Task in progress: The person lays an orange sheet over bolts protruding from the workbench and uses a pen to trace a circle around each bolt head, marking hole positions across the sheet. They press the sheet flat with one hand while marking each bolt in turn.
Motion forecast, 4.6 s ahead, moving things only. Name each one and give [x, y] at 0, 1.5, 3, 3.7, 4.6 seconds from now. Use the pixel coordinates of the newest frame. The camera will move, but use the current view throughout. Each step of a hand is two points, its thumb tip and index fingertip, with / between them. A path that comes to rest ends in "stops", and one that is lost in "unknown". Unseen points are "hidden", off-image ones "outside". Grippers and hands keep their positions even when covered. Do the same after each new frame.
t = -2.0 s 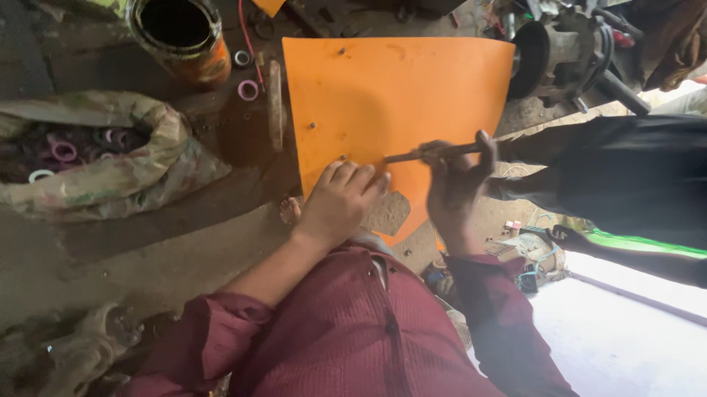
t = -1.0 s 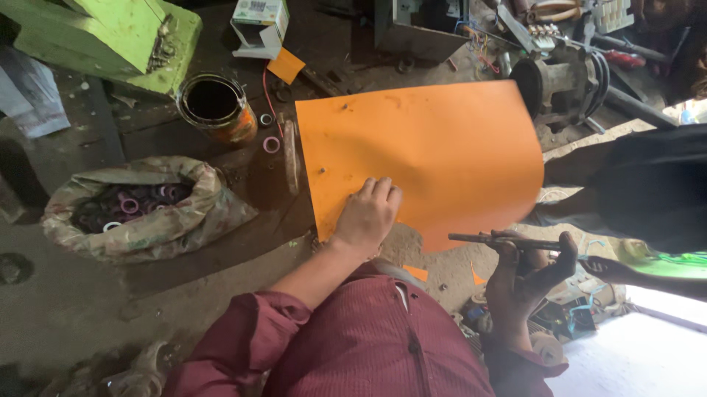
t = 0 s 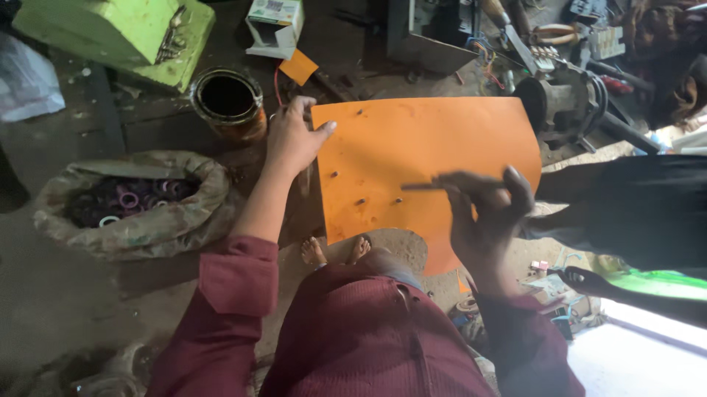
dark pen-like metal rod: [455, 185] [374, 109] [354, 122] [370, 107] [507, 227]
left hand: [337, 120]/[314, 95] [328, 113]/[321, 96] [325, 109]/[319, 96] [321, 109]/[316, 98] [329, 145]/[331, 144]
right hand: [455, 189]/[505, 173] [371, 106]/[401, 71] [358, 123]/[359, 92] [375, 107]/[406, 64] [504, 228]/[559, 223]

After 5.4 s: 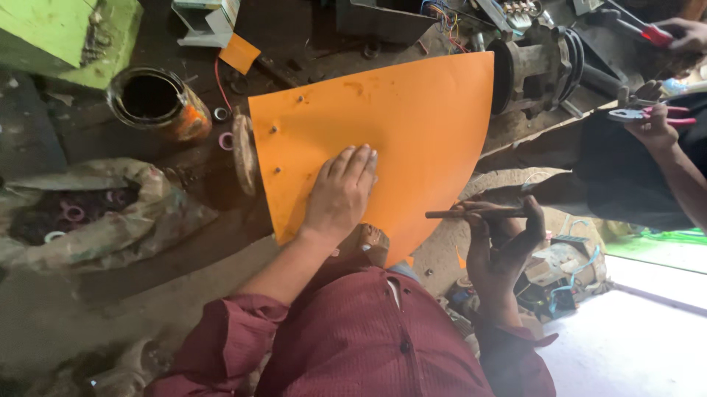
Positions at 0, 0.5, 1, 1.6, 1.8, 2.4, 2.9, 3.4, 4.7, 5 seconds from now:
dark pen-like metal rod: [477, 214] [462, 172] [379, 146] [411, 141] [421, 113] [365, 146] [396, 147] [435, 135] [494, 175] [457, 150]
large orange sheet: [373, 149] [380, 153] [375, 140] [368, 139] [365, 140] [364, 140] [361, 138] [363, 141] [380, 148] [380, 151]
left hand: [372, 178]/[371, 152] [382, 192]/[374, 164] [377, 216]/[379, 184] [379, 214]/[382, 183] [378, 216]/[382, 185] [381, 211]/[384, 182] [382, 210]/[384, 183] [374, 170]/[375, 161] [345, 96]/[340, 83] [357, 87]/[344, 75]
right hand: [477, 218]/[527, 199] [459, 173]/[508, 143] [378, 149]/[379, 118] [415, 140]/[446, 121] [419, 114]/[453, 75] [371, 145]/[352, 113] [406, 147]/[402, 142] [436, 135]/[487, 107] [488, 175]/[541, 158] [453, 152]/[508, 130]

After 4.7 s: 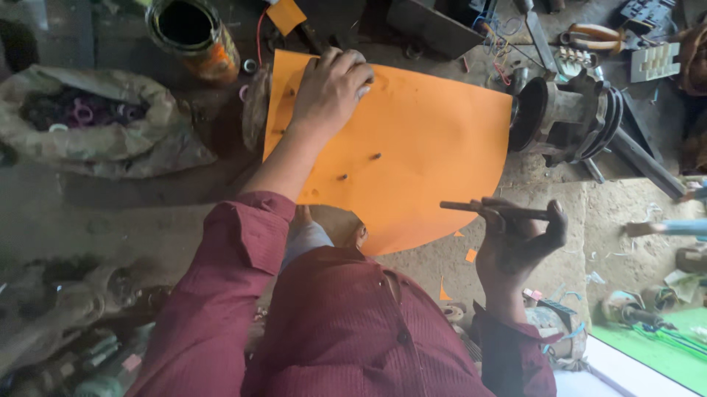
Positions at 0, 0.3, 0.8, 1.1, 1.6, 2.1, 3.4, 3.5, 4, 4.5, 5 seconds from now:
dark pen-like metal rod: [495, 210] [463, 170] [427, 82] [405, 66] [414, 66] [425, 86] [423, 65] [451, 84] [465, 202] [460, 213] [459, 215]
left hand: [373, 88]/[372, 73] [388, 84]/[380, 68] [393, 78]/[383, 84] [392, 81]/[384, 85] [392, 83]/[384, 87] [390, 81]/[384, 84] [391, 78]/[387, 75] [385, 73]/[380, 64] [378, 102]/[382, 100] [338, 88]/[341, 84] [322, 91]/[324, 80]
right hand: [489, 209]/[546, 206] [459, 172]/[518, 163] [429, 93]/[467, 65] [408, 73]/[435, 31] [411, 75]/[441, 37] [419, 85]/[464, 65] [430, 63]/[486, 23] [451, 84]/[519, 59] [463, 202]/[523, 202] [455, 215]/[515, 214] [453, 218]/[514, 217]

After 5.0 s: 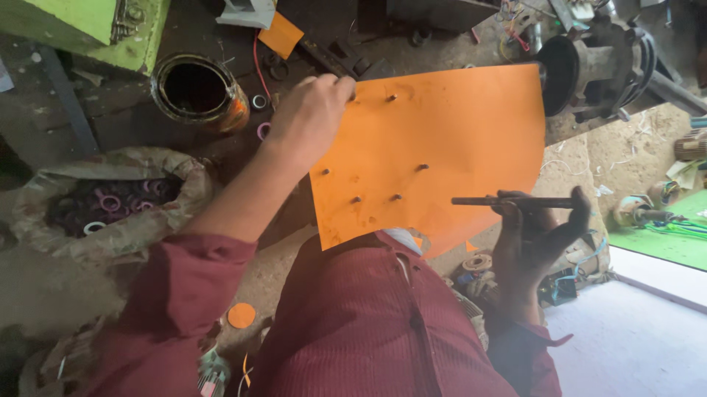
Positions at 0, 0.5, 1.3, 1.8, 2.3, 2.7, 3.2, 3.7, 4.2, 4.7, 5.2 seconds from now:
dark pen-like metal rod: [514, 202] [507, 200] [502, 207] [519, 210] [531, 195] [559, 188] [563, 178] [538, 165] [541, 176] [498, 151] [471, 177]
left hand: [341, 107]/[341, 96] [321, 130]/[325, 124] [328, 178]/[330, 172] [354, 208]/[358, 200] [355, 207]/[357, 198] [387, 201]/[391, 193] [411, 167]/[410, 155] [414, 162]/[411, 154] [267, 165]/[261, 165] [221, 161]/[213, 157] [226, 169]/[217, 166]
right hand: [508, 204]/[573, 194] [505, 203]/[569, 189] [498, 207]/[561, 197] [517, 210]/[583, 200] [529, 195]/[596, 179] [556, 190]/[621, 172] [559, 180]/[619, 160] [535, 169]/[590, 135] [541, 174]/[549, 146] [484, 154]/[485, 140] [466, 178]/[470, 164]

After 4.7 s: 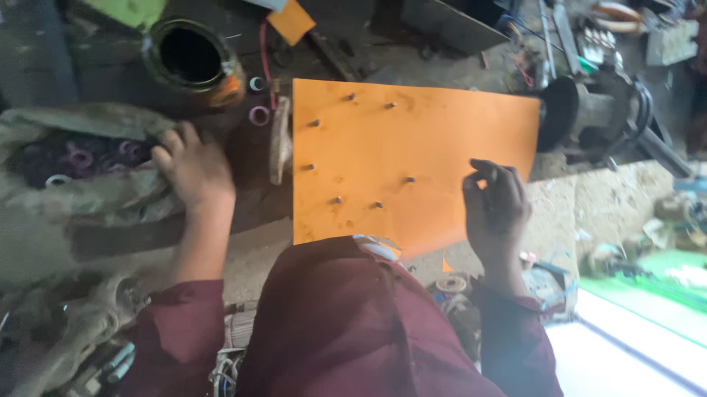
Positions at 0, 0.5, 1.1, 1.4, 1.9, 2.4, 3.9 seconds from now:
dark pen-like metal rod: [486, 181] [456, 201] [401, 231] [406, 228] [446, 179] [459, 181] [444, 194]
left hand: [208, 140]/[201, 134] [212, 149]/[204, 144] [340, 215]/[336, 196] [393, 228]/[400, 213] [413, 157]/[423, 130] [438, 118]/[439, 89] [381, 160]/[400, 141]
right hand: [472, 181]/[476, 168] [451, 202]/[457, 188] [377, 238]/[385, 212] [394, 234]/[411, 222] [445, 186]/[448, 164] [436, 172]/[437, 136] [416, 186]/[413, 146]

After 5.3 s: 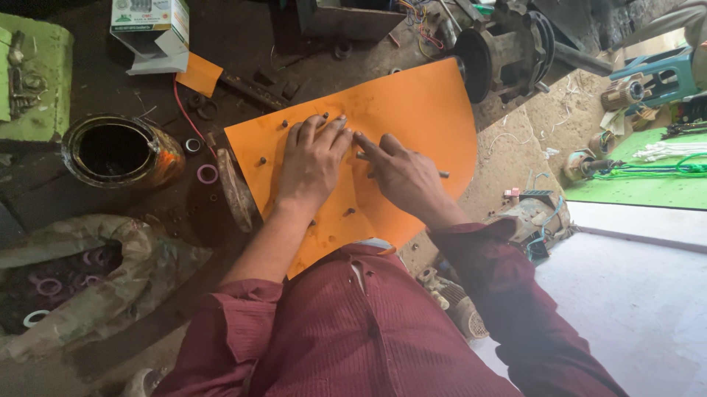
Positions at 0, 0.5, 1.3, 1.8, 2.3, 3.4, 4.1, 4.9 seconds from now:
dark pen-like metal rod: [402, 165] [408, 171] [407, 176] [406, 171] [408, 166] [407, 169] [380, 162] [411, 154]
left hand: [334, 150]/[344, 127] [337, 148]/[345, 127] [337, 150]/[344, 130] [338, 148]/[343, 132] [337, 149]/[344, 131] [340, 163]/[347, 139] [347, 161]/[341, 133] [346, 186]/[342, 157]
right hand: [372, 171]/[358, 134] [386, 175]/[360, 143] [383, 180]/[361, 147] [378, 178]/[358, 141] [389, 174]/[359, 143] [379, 175]/[362, 148] [384, 172]/[374, 159] [379, 168]/[357, 136]

